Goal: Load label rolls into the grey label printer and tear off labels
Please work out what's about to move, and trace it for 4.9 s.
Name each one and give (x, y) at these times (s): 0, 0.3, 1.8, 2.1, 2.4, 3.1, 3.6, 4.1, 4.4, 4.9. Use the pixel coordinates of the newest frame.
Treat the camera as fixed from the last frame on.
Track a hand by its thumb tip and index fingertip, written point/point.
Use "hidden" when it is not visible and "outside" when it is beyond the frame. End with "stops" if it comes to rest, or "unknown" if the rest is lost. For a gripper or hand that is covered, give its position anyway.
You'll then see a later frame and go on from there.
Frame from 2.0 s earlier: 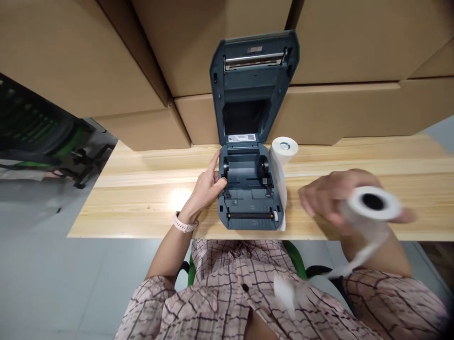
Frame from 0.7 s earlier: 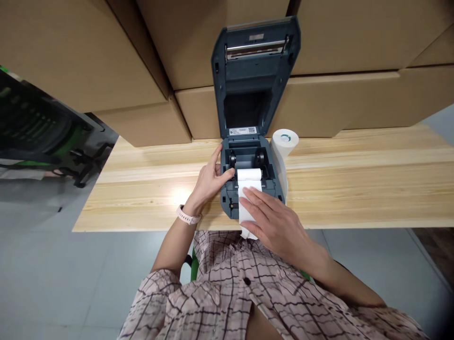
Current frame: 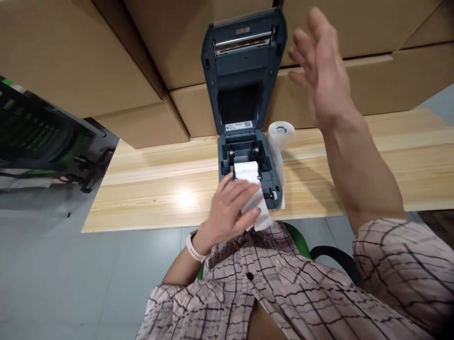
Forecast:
grey label printer: (243, 140) (246, 136) (245, 167) (246, 167) (252, 161) (246, 143) (246, 141) (245, 141) (247, 140) (247, 131)
small narrow white label roll: (245, 169) (247, 168) hidden hidden hidden (245, 163) (307, 160) stops
large wide white label roll: (279, 135) (279, 135) (279, 135) (279, 135) (279, 135) (279, 135) (279, 135) (279, 135) (287, 131) (243, 155)
left hand: (253, 205)/(260, 183) (252, 226)/(263, 209) (244, 218)/(249, 221) (206, 207)/(205, 194) (207, 163)/(204, 155) (233, 164)/(218, 140) (228, 166)/(213, 138) stops
right hand: (321, 32)/(300, 13) outside/(264, 8) (256, 195)/(245, 179) (261, 204)/(249, 176) (286, 209)/(294, 138) (236, 170)/(226, 167) (308, 169)/(294, 150) (283, 149)/(273, 125) (286, 131)/(272, 125) (237, 173)/(235, 156)

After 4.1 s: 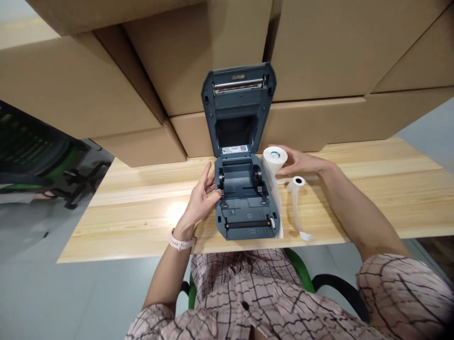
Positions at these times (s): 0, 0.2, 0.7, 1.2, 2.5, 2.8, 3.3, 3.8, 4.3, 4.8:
grey label printer: (241, 162) (242, 162) (241, 155) (239, 160) hidden (246, 194) stops
large wide white label roll: (274, 160) (281, 158) (239, 179) (235, 182) (244, 186) hidden hidden hidden hidden hidden
left hand: (223, 189)/(209, 160) (223, 189)/(210, 160) (222, 191)/(210, 160) (222, 190)/(214, 159) (234, 262)/(248, 253) (211, 209)/(196, 184) (229, 213)/(211, 185) (254, 259)/(244, 275) (216, 244)/(219, 254) (218, 238)/(212, 209)
right hand: (278, 173)/(267, 149) (281, 158)/(266, 150) (234, 196)/(232, 178) (248, 234)/(232, 212) unknown

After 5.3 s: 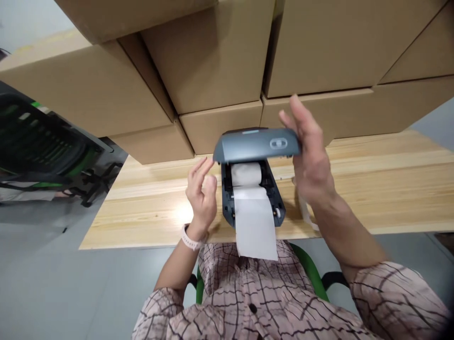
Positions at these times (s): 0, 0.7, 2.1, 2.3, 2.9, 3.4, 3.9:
grey label printer: (250, 169) (248, 153) stops
small narrow white label roll: (305, 177) (305, 177) (305, 177) (293, 174) (246, 183) stops
large wide white label roll: (246, 174) (244, 174) (278, 155) stops
left hand: (213, 178)/(214, 161) (230, 183)/(224, 165) (227, 184)/(227, 165) stops

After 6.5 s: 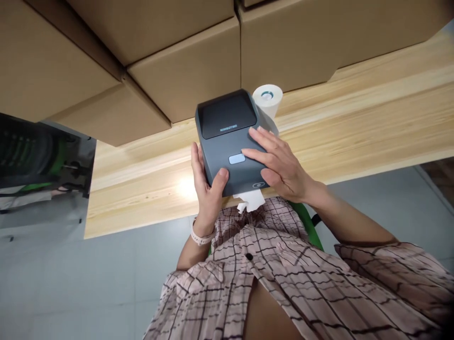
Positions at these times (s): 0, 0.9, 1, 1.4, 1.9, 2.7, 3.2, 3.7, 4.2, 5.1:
grey label printer: (233, 144) (225, 149) (224, 149) (205, 149) (219, 112) (217, 111) (219, 109) (215, 111) stops
small narrow white label roll: hidden hidden hidden (230, 151) (230, 151) (302, 136) (297, 133) stops
large wide white label roll: (267, 102) (267, 102) (267, 102) (267, 102) (267, 102) (267, 102) (267, 102) (280, 92) (231, 142) (222, 139)
left hand: (222, 169)/(191, 142) (228, 219)/(232, 200) (208, 217)/(213, 196) (192, 126)/(188, 118) (219, 144)/(203, 120) (211, 148)/(198, 115) (211, 151)/(199, 114) (211, 150)/(197, 114) (212, 153)/(198, 114) (213, 148)/(200, 117)
right hand: (262, 172)/(237, 153) (244, 179)/(235, 165) (241, 182)/(235, 167) (265, 159)/(234, 44) unknown

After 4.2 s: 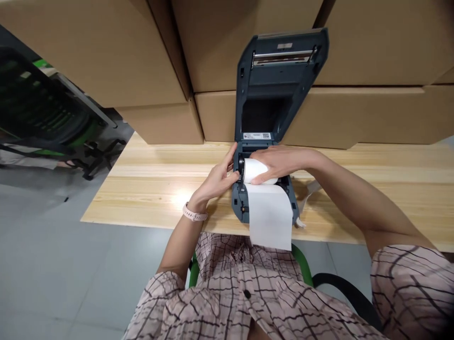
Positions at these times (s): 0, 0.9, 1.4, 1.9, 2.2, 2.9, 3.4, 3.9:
grey label printer: (264, 144) (264, 144) (274, 142) (264, 141) (287, 171) (267, 174) (269, 180) (269, 187)
left hand: (241, 175)/(240, 139) (244, 171)/(240, 142) (275, 228)/(282, 198) (278, 241)/(299, 218) (242, 246)/(262, 244) (249, 194)/(229, 165) (266, 241)/(257, 242) (277, 258)/(265, 251)
right hand: (249, 183)/(255, 170) (260, 226)/(251, 198) (313, 189)/(296, 174) outside/(296, 22) (344, 141)/(294, 135) (293, 205)/(267, 191) (291, 205)/(269, 189) (293, 211)/(270, 187)

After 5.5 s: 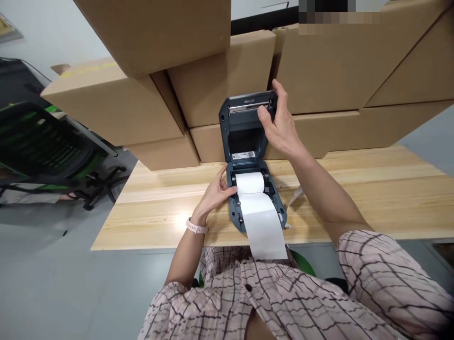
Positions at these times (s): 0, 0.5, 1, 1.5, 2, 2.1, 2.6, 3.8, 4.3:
small narrow white label roll: (298, 193) (298, 193) (298, 193) (298, 193) (309, 185) (344, 191) (249, 192) (251, 192) (253, 193)
large wide white label roll: (250, 183) (251, 183) (292, 162) (278, 165) stops
right hand: (260, 108)/(271, 77) (243, 195)/(230, 170) (289, 175)/(278, 129) (278, 169)/(277, 145) (312, 197)/(300, 191) (334, 199)/(309, 192) (248, 198)/(238, 187) (253, 222)/(246, 216) (269, 219)/(258, 215)

